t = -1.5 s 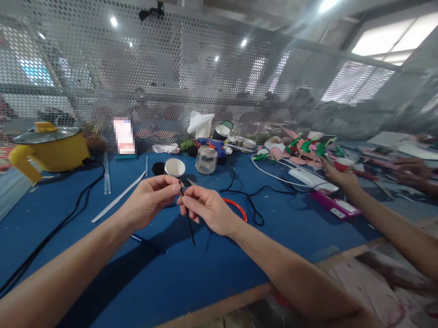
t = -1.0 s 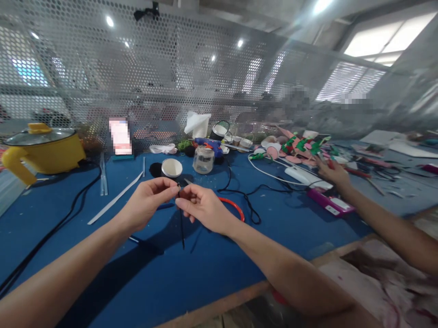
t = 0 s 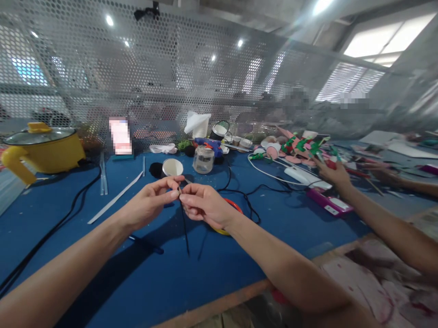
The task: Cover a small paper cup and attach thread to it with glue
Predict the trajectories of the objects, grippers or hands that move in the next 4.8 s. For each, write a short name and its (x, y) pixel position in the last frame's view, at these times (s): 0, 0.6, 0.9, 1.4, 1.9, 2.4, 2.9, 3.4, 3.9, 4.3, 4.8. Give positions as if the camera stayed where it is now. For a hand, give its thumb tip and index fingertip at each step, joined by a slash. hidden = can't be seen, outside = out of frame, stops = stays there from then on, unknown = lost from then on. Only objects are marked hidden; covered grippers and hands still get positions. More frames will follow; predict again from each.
thin black cord: (182, 205) (182, 205) (181, 195) (180, 190) (171, 182) (128, 193) (137, 197) (151, 201) (159, 197) (157, 193) (156, 188)
scissors with red and yellow handles: (224, 216) (224, 216) (224, 216) (224, 216) (224, 216) (224, 216) (224, 216) (207, 204) (210, 197) (191, 207) (196, 211)
left hand: (180, 191)/(178, 193) (183, 188)/(179, 190) (184, 189)/(182, 188) (180, 190)/(182, 190) (172, 183)/(173, 185) (154, 175)/(154, 178) (160, 179)/(158, 181) (170, 180)/(168, 184) (168, 174)/(167, 178) (162, 168)/(161, 170) (160, 163)/(159, 165)
right hand: (179, 198)/(184, 197) (182, 193)/(184, 195) (184, 192)/(185, 196) (183, 192)/(185, 196) (191, 185)/(186, 183) (187, 173)/(185, 172) (180, 158)/(186, 167) (214, 210)/(210, 201) (202, 197)/(195, 192) (207, 208)/(187, 206) (199, 202)/(186, 211)

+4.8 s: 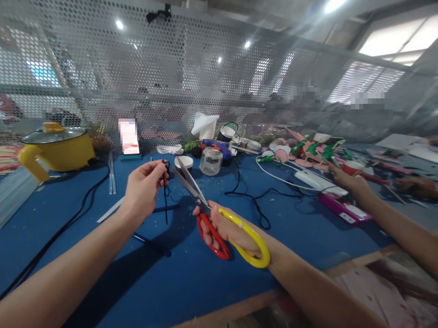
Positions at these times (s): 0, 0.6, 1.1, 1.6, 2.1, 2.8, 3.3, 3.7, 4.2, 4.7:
thin black cord: (165, 189) (166, 189) (182, 196) (188, 203) (188, 203) (189, 207) (187, 210) (193, 202) stops
scissors with red and yellow handles: (211, 214) (210, 214) (212, 211) (211, 206) (212, 206) (218, 213) (225, 227) stops
left hand: (170, 163)/(168, 165) (170, 164)/(169, 165) (185, 173)/(182, 176) (186, 181)/(184, 182) (187, 179)/(181, 184) (197, 188)/(192, 190) (196, 196)/(197, 197) (197, 196)/(197, 192) (195, 194)/(197, 194) (194, 192)/(194, 192)
right hand: (210, 205)/(195, 213) (207, 206)/(194, 214) (196, 217)/(197, 206) (195, 217)/(206, 197) (197, 213)/(206, 201) (215, 209)/(213, 204) (197, 193)/(197, 199) (199, 196)/(199, 198) (199, 194)/(200, 199) (202, 181)/(197, 195)

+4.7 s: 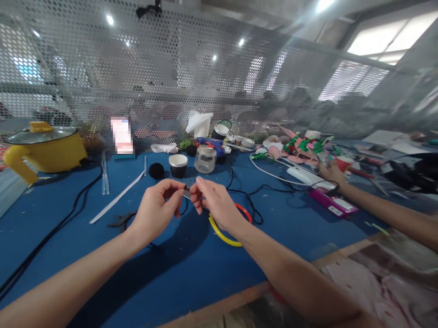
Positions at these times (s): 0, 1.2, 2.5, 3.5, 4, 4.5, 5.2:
thin black cord: (185, 199) (187, 201) (187, 202) (168, 196) (164, 198) (164, 201) (163, 201)
blue hot glue gun: (215, 146) (215, 146) (215, 146) (216, 144) (228, 154) (222, 185) (219, 186)
left hand: (187, 191)/(187, 191) (189, 194)/(189, 196) (187, 196)/(188, 196) (176, 180)/(176, 181) (175, 177)/(172, 178) stops
right hand: (195, 180)/(191, 194) (189, 190)/(190, 193) (190, 195)/(192, 200) (210, 150)/(214, 150) (222, 176)/(214, 171) (207, 196)/(210, 203) (205, 196)/(210, 205)

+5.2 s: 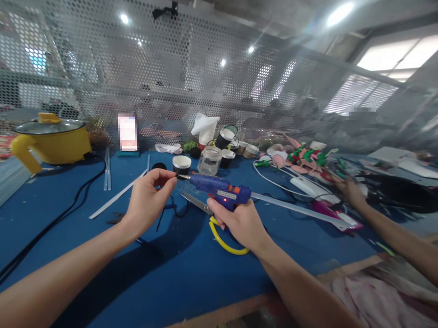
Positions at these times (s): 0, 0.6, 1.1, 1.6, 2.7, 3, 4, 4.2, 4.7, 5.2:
thin black cord: (166, 201) (166, 201) (168, 200) (168, 199) (165, 198) (165, 198) (166, 200) (165, 200) (165, 200) (177, 201)
blue hot glue gun: (225, 190) (227, 190) (226, 190) (228, 188) (226, 189) (235, 155) (221, 152) stops
left hand: (176, 178)/(176, 178) (175, 177)/(175, 176) (179, 177)/(176, 178) (180, 179)/(177, 179) (177, 177)/(173, 176) (177, 177)/(174, 177) (180, 180)/(177, 179) (180, 180)/(178, 179) (180, 180)/(177, 179) (187, 188)/(186, 187)
right hand: (209, 200)/(213, 209) (211, 199)/(215, 209) (210, 199)/(212, 208) (211, 198)/(214, 207) (212, 201)/(212, 205) (225, 159)/(227, 166) (213, 146)/(213, 154) (213, 146)/(215, 154) (217, 147)/(219, 152) (199, 179)/(187, 186)

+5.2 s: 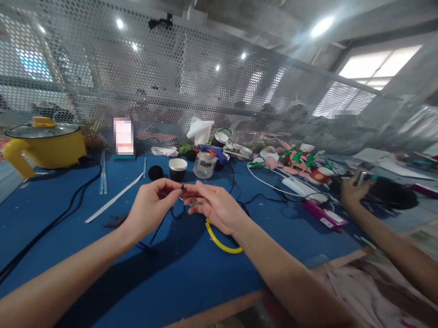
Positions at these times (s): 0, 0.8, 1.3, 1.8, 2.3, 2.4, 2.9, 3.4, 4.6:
thin black cord: (174, 202) (180, 199) (180, 200) (181, 200) (185, 202) (185, 202) (186, 202) (185, 201) (180, 192)
left hand: (184, 190)/(183, 189) (182, 191)/(183, 191) (179, 192)/(182, 191) (180, 192)/(181, 192) (183, 197)/(179, 194) (184, 198)/(179, 195) (189, 197)/(184, 206) (189, 198)/(181, 203) (179, 193)/(180, 199)
right hand: (195, 181)/(184, 188) (196, 182)/(185, 189) (194, 184)/(185, 190) (194, 184)/(185, 192) (190, 187)/(187, 196) (188, 190)/(187, 198) (190, 190)/(188, 196) (193, 184)/(186, 193) (193, 183)/(185, 185)

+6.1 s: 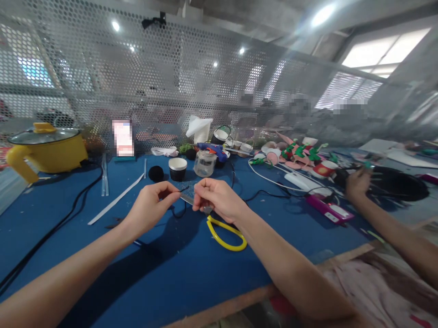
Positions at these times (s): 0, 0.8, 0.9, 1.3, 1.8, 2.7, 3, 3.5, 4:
right hand: (192, 184)/(198, 193) (213, 172)/(225, 196) (227, 170)/(238, 199) (252, 273)/(268, 286) (185, 176)/(196, 202) (192, 178)/(195, 189) (191, 178)/(199, 188) (186, 184)/(194, 195) (182, 191)/(187, 197)

